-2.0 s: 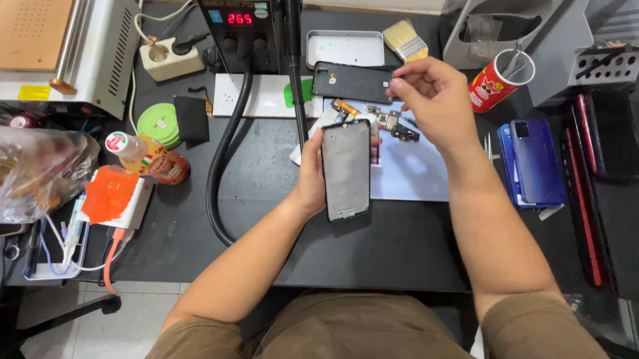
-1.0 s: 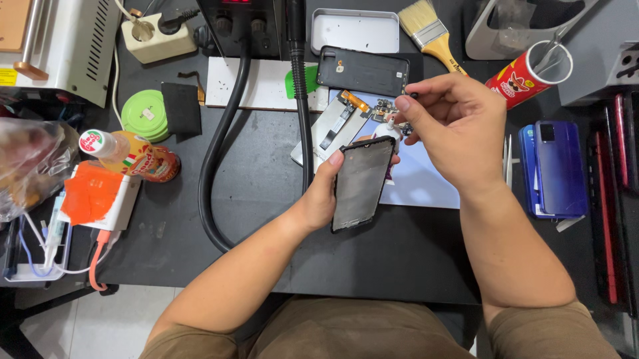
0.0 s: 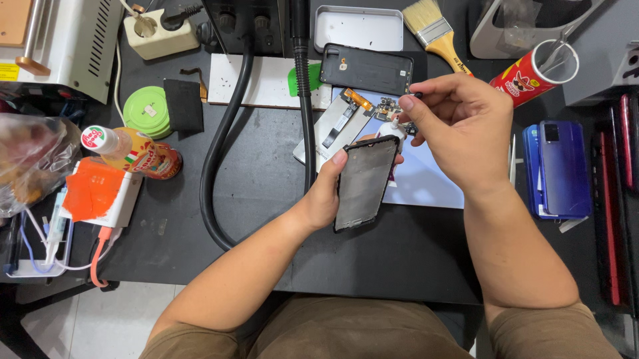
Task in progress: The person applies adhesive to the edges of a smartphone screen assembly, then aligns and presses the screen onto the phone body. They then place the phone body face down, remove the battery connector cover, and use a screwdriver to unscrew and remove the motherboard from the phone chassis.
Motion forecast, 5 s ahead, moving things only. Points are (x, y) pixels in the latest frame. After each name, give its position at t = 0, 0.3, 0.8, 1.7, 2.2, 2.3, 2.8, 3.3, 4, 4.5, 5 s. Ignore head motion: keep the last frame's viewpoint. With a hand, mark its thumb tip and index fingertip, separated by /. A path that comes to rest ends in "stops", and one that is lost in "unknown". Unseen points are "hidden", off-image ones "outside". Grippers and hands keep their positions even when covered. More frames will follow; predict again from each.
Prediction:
small black glue cap: (418, 95) (419, 94) (419, 95) hidden hidden hidden hidden hidden (462, 96) (479, 105) (474, 74)
right hand: (405, 100)/(413, 91) (406, 99)/(414, 89) (405, 100)/(414, 89) (423, 90)/(410, 90) (396, 127)/(398, 118) (400, 121)/(400, 117) (410, 110)/(411, 112) (407, 103)/(409, 107) (436, 85)/(437, 97) (409, 114)/(439, 99) (454, 75)/(454, 71)

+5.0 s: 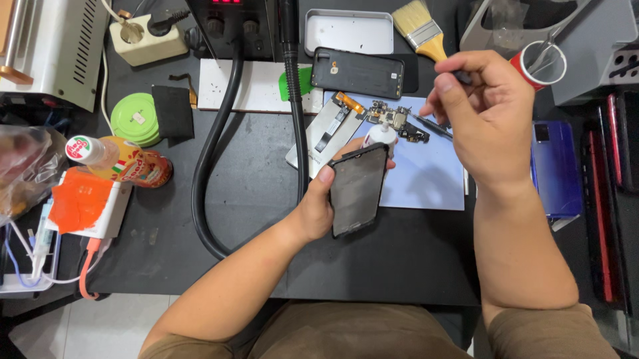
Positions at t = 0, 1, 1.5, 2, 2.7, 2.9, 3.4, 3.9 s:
purple and white glue tube: (379, 140) (374, 149) (374, 149) (373, 149) (374, 149) (374, 149) (369, 147) (378, 142)
small black glue cap: (461, 77) (412, 113) (408, 116) (410, 115) (411, 114) (411, 114) (385, 135) (383, 120)
left hand: (326, 165)/(380, 140) (342, 201)/(382, 169) (342, 202)/(381, 170) (343, 201)/(380, 171) (343, 202)/(382, 172) (343, 202)/(382, 172) (336, 194)/(382, 165) (322, 171)/(376, 140)
right hand: (442, 78)/(441, 74) (404, 123)/(425, 106) (401, 126)/(420, 108) (403, 124)/(421, 104) (403, 123)/(423, 102) (403, 122)/(420, 107) (391, 135)/(394, 121) (382, 127)/(380, 114)

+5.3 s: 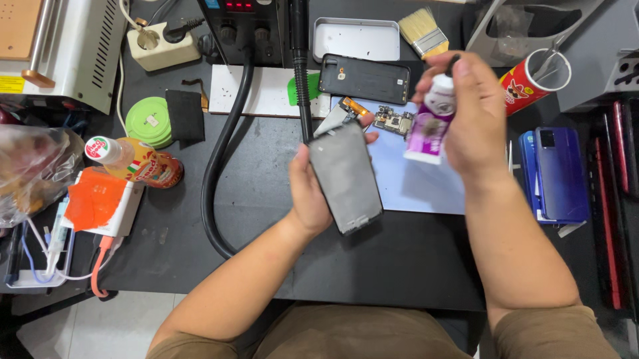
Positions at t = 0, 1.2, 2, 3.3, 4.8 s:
phone chassis frame: (345, 177) (297, 150) (303, 148) (333, 150) (335, 144)
phone screen panel with flex cable: (332, 125) hidden (455, 105) (450, 153) (400, 175)
purple and white glue tube: (431, 122) (414, 157) stops
small black glue cap: (452, 66) hidden (383, 149) stops
left hand: (296, 142)/(364, 125) (236, 126)/(300, 103) (242, 122)/(307, 97) (288, 129)/(327, 100) (304, 148)/(316, 99)
right hand: (461, 62)/(431, 65) (346, 150)/(327, 128) (441, 84)/(427, 78) (455, 141)/(447, 117) (392, 185)/(414, 133)

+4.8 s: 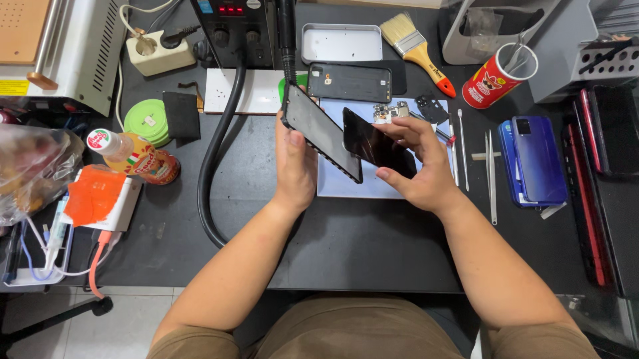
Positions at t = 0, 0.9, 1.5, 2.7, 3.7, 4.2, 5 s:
phone chassis frame: (321, 133) (328, 135) (332, 137) (314, 133) (341, 143) (353, 149) (360, 151)
phone screen panel with flex cable: (379, 145) (400, 126) (436, 117) (383, 144) (378, 133) (382, 145) (363, 151)
left hand: (293, 134)/(303, 94) (309, 139)/(311, 95) (316, 144)/(316, 99) (289, 140)/(300, 90) (332, 155)/(324, 103) (353, 164)/(338, 110) (367, 178)/(356, 119)
right hand: (377, 172)/(394, 121) (401, 169)/(426, 120) (429, 164)/(447, 118) (380, 180)/(421, 124) (382, 177)/(408, 128) (380, 174)/(391, 134) (368, 189)/(371, 148)

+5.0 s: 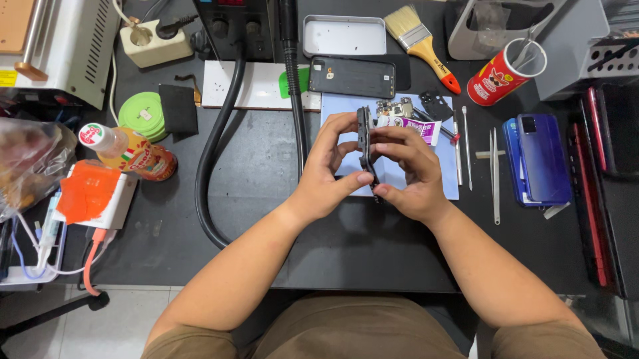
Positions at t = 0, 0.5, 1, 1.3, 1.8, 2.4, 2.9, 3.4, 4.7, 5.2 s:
phone chassis frame: (365, 150) (364, 148) (364, 150) (364, 150) (368, 151) (365, 146) (352, 130) (377, 145) (358, 126) (368, 137)
phone screen panel with flex cable: (369, 150) (368, 148) (367, 150) (367, 150) (370, 151) (365, 146) (352, 130) (377, 146) (357, 126) (368, 139)
left hand: (373, 178)/(362, 115) (370, 180)/(363, 117) (373, 180)/(363, 118) (370, 178)/(364, 114) (369, 175)/(359, 111) (329, 128)/(359, 105) (304, 120)/(324, 85) (336, 126)/(339, 119) (326, 122)/(324, 108) (345, 134)/(342, 122)
right hand: (373, 188)/(377, 146) (371, 194)/(378, 148) (371, 197)/(377, 148) (372, 200)/(376, 149) (375, 202)/(374, 147) (357, 189)/(375, 139) (411, 137)/(396, 127) (433, 137)/(416, 126) (417, 144)/(415, 139) (428, 139)/(433, 111)

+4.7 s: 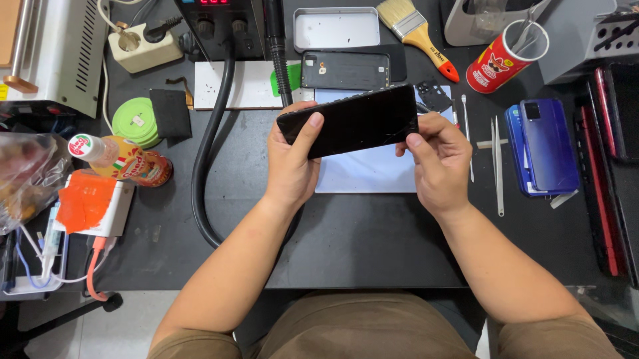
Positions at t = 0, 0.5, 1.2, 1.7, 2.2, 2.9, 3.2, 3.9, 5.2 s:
phone chassis frame: (348, 122) (359, 134) (371, 148) (386, 168) (419, 127) (416, 141) (405, 171) (381, 175) (374, 172)
phone screen panel with flex cable: (348, 123) (359, 136) (371, 150) (386, 170) (418, 129) (414, 145) hidden hidden hidden
left hand: (315, 119)/(313, 105) (336, 132)/(332, 119) (350, 144)/(348, 132) (373, 178)/(377, 166) (373, 171)/(343, 113) (355, 228)/(318, 164) (358, 230)/(320, 159) (364, 199)/(358, 151) (367, 204)/(376, 152)
right hand: (412, 139)/(410, 133) (422, 134)/(427, 103) (404, 143)/(415, 140) (425, 149)/(408, 112) (429, 163)/(430, 110) (419, 176)/(431, 124) (413, 202)/(416, 154) (393, 199)/(391, 160) (431, 117)/(444, 137)

